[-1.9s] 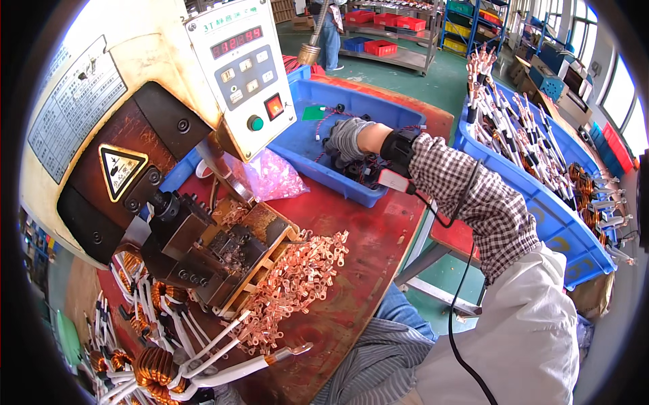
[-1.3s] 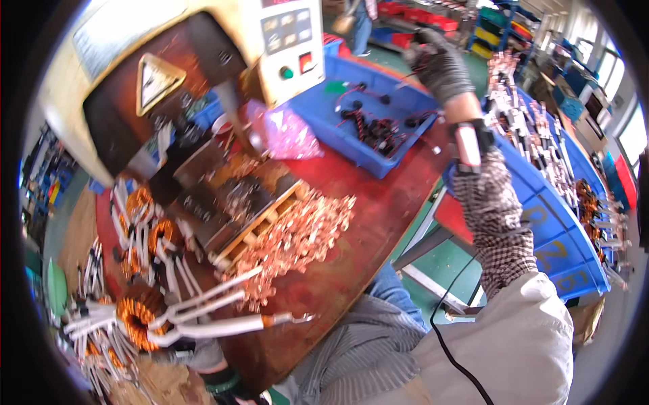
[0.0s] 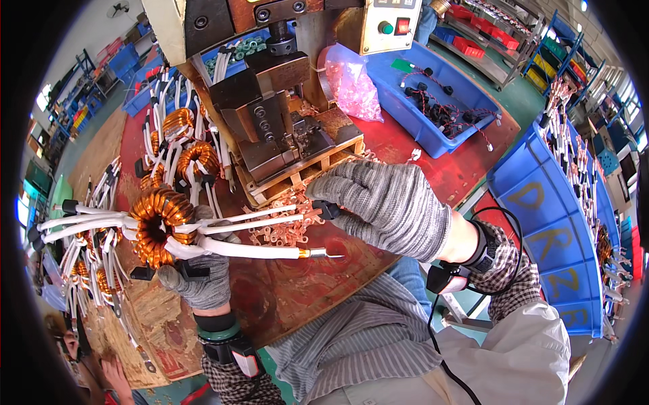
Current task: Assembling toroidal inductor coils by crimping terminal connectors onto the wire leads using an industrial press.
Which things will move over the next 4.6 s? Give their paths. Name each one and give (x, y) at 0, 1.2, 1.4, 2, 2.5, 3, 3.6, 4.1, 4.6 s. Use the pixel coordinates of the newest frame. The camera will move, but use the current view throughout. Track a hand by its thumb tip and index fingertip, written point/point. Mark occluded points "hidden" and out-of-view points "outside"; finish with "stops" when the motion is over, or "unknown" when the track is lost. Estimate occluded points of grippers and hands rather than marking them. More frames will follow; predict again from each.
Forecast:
copper toroidal coil with white leads: (162, 227) (198, 240) (203, 239) (154, 236) (158, 227) (163, 219) (165, 219) (170, 212) (165, 191)
black ring sensor with red twisted wire: (327, 210) (257, 273) (257, 285) (203, 236) (198, 224) (199, 218) (200, 219) (208, 211) (210, 185)
copper ring terminal: hidden hidden hidden hidden hidden hidden (292, 187) (297, 172) (296, 148)
left hand: (158, 283)/(172, 214) (171, 273)/(208, 223) (182, 274)/(225, 229) (144, 302)/(168, 211) (150, 280)/(153, 218) (151, 259)/(163, 208) (149, 256)/(165, 213) (152, 251)/(166, 201) (164, 216)/(168, 180)
right hand: (335, 214)/(319, 192) (279, 264)/(260, 234) (257, 203)/(248, 200) (324, 233)/(312, 214) (334, 178)/(329, 197) (342, 217)/(338, 211) (313, 184)/(298, 179) (314, 172)/(299, 168) (306, 145)/(302, 139)

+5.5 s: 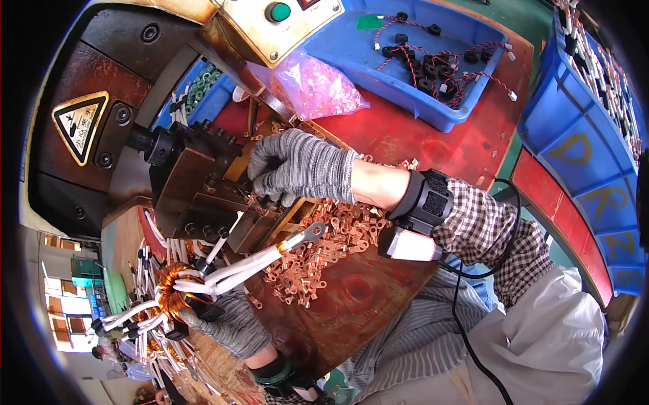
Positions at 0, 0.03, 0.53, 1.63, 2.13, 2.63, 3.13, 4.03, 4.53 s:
copper toroidal coil with white leads: (180, 291) (181, 291) (181, 291) (183, 308) (173, 328) (175, 327) (180, 322) (181, 318) (186, 293)
black ring sensor with red twisted wire: (203, 266) (203, 266) (204, 266) (221, 302) (208, 323) (212, 318) (218, 313) (218, 307) (219, 278)
copper ring terminal: (248, 202) (249, 203) (247, 203) (327, 262) (312, 289) (302, 282) (304, 279) (298, 268) (290, 224)
copper ring terminal: hidden hidden hidden hidden hidden hidden (287, 243) (274, 234) (260, 209)
left hand: (180, 313)/(182, 276) (180, 314)/(183, 276) (181, 313)/(181, 277) (171, 329)/(168, 285) (169, 308)/(178, 296) (165, 318)/(172, 312) (183, 346)/(173, 314) (184, 353)/(178, 301) (179, 333)/(188, 271)
right hand: (256, 188)/(255, 184) (256, 188)/(255, 183) (258, 156)/(264, 157) (282, 249)/(287, 238) (319, 274)/(313, 261) (317, 260)/(314, 252) (296, 234)/(288, 225) (285, 227)/(279, 220) (268, 196)/(264, 187)

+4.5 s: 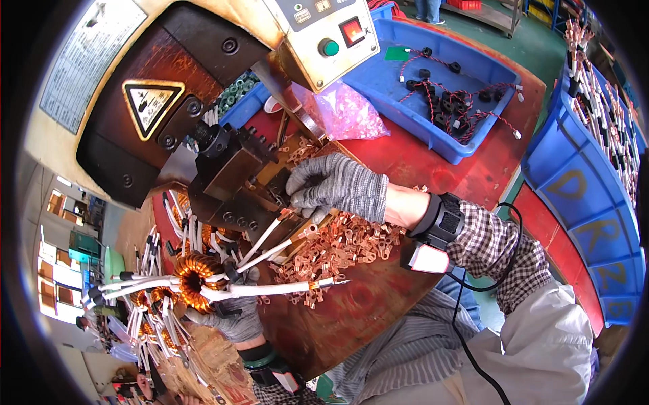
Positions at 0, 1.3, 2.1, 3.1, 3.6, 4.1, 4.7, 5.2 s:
copper toroidal coil with white leads: (200, 280) (194, 284) (193, 302) (146, 186) (192, 164) stops
copper toroidal coil with white leads: hidden hidden hidden (155, 313) (155, 313) (162, 294) (216, 337) (237, 371)
black ring sensor with red twisted wire: (232, 272) (226, 275) (235, 298) hidden hidden hidden hidden hidden
copper ring terminal: (306, 232) (295, 230) (322, 291) hidden hidden hidden hidden hidden
copper ring terminal: (286, 213) (272, 217) (319, 281) hidden hidden hidden hidden hidden
left hand: (184, 318)/(202, 262) (180, 316)/(196, 267) (182, 336)/(191, 280) (184, 362)/(181, 337) (176, 325)/(168, 319) (174, 328)/(164, 310) (260, 380)/(260, 367) (242, 401)/(247, 367)
right hand: (295, 202)/(291, 194) (308, 140)/(308, 141) (322, 288)/(322, 283) (161, 222)/(172, 232) (183, 233)/(186, 252) (324, 323)/(322, 324) (231, 340)/(240, 351) (272, 392)/(272, 374)

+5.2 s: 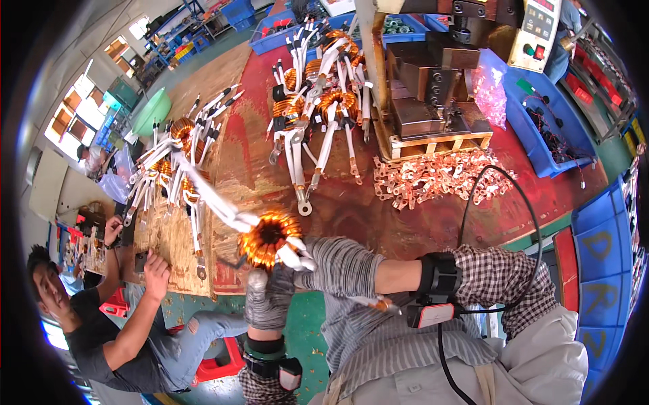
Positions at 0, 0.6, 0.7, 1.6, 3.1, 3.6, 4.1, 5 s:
copper toroidal coil with white leads: (270, 239) (293, 160) (327, 147) (284, 137) (269, 135) (279, 138) (292, 135) (301, 141)
black ring sensor with red twisted wire: hidden hidden hidden hidden (427, 220) (456, 182) (450, 183) (449, 180)
left hand: (254, 276)/(276, 244) (259, 184)/(293, 139) (283, 184)/(342, 140) (268, 176)/(300, 134) (253, 165)/(276, 131) (265, 169)/(293, 134) (283, 166)/(296, 129) (287, 176)/(306, 135)
right hand: (293, 282)/(301, 264) (444, 218)/(436, 201) (461, 199)/(452, 193) (535, 132)/(542, 138) (436, 233)/(427, 221) (469, 189)/(463, 183) (462, 188)/(457, 179) (465, 168)/(447, 186)

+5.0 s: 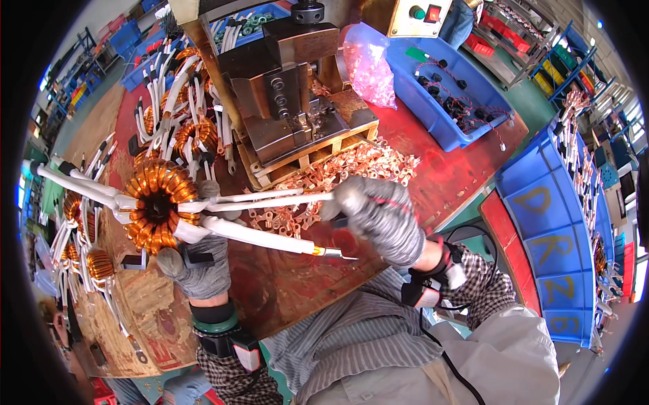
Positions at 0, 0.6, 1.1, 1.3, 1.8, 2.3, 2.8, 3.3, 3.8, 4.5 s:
copper toroidal coil with white leads: (160, 206) (150, 203) (153, 201) (156, 199) (161, 199) (168, 212) (180, 214) (132, 210) (151, 191) (156, 166)
black ring sensor with red twisted wire: (331, 210) (348, 195) (340, 190) (330, 182) (336, 191) (215, 216) (230, 248) (176, 206) (191, 192) (205, 168)
copper ring terminal: hidden hidden hidden hidden hidden hidden hidden hidden (307, 162) (319, 137)
left hand: (154, 261)/(167, 192) (145, 253)/(154, 189) (151, 250)/(161, 186) (153, 249)/(164, 188) (157, 248)/(163, 188) (157, 283)/(173, 204) (168, 288)/(203, 196) (122, 273)/(134, 193) (136, 242)/(153, 181) (142, 214)/(163, 160)
right hand: (348, 191)/(331, 214) (367, 179)/(344, 175) (357, 179)/(337, 169) (344, 200)/(332, 170) (348, 205)/(338, 175) (234, 220)/(238, 186) (253, 192)/(259, 195) (311, 228)/(303, 214) (328, 164)/(314, 156) (332, 134)/(319, 130)

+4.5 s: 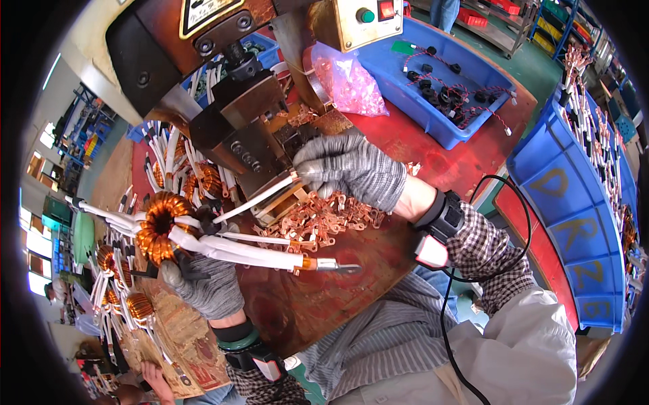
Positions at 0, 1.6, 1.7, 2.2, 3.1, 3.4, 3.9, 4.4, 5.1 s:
copper toroidal coil with white leads: (165, 228) (170, 223) (170, 224) (170, 258) (161, 272) (164, 264) (167, 259) (164, 251) (162, 243)
black ring sensor with red twisted wire: (208, 221) (202, 219) (203, 219) (212, 253) (199, 268) (205, 264) (208, 256) (202, 235) (198, 231)
copper ring terminal: (298, 175) (260, 166) (261, 166) (329, 251) (306, 276) (314, 272) (313, 256) (288, 211) (280, 206)
copper ring terminal: hidden hidden hidden hidden hidden (307, 201) (293, 202) (276, 169) (273, 159)
left hand: (162, 271)/(172, 219) (167, 250)/(177, 219) (165, 254)/(176, 218) (163, 314)/(173, 224) (155, 326)/(147, 252) (148, 295)/(176, 230) (153, 314)/(171, 224) (153, 299)/(171, 228) (146, 287)/(175, 221)
right hand: (308, 171)/(298, 167) (307, 112)/(311, 112) (311, 110)/(316, 112) (305, 254)/(302, 242) (321, 239)/(313, 233) (321, 207)/(321, 200) (314, 197)/(303, 195) (289, 157)/(284, 154) (283, 148)/(280, 149)

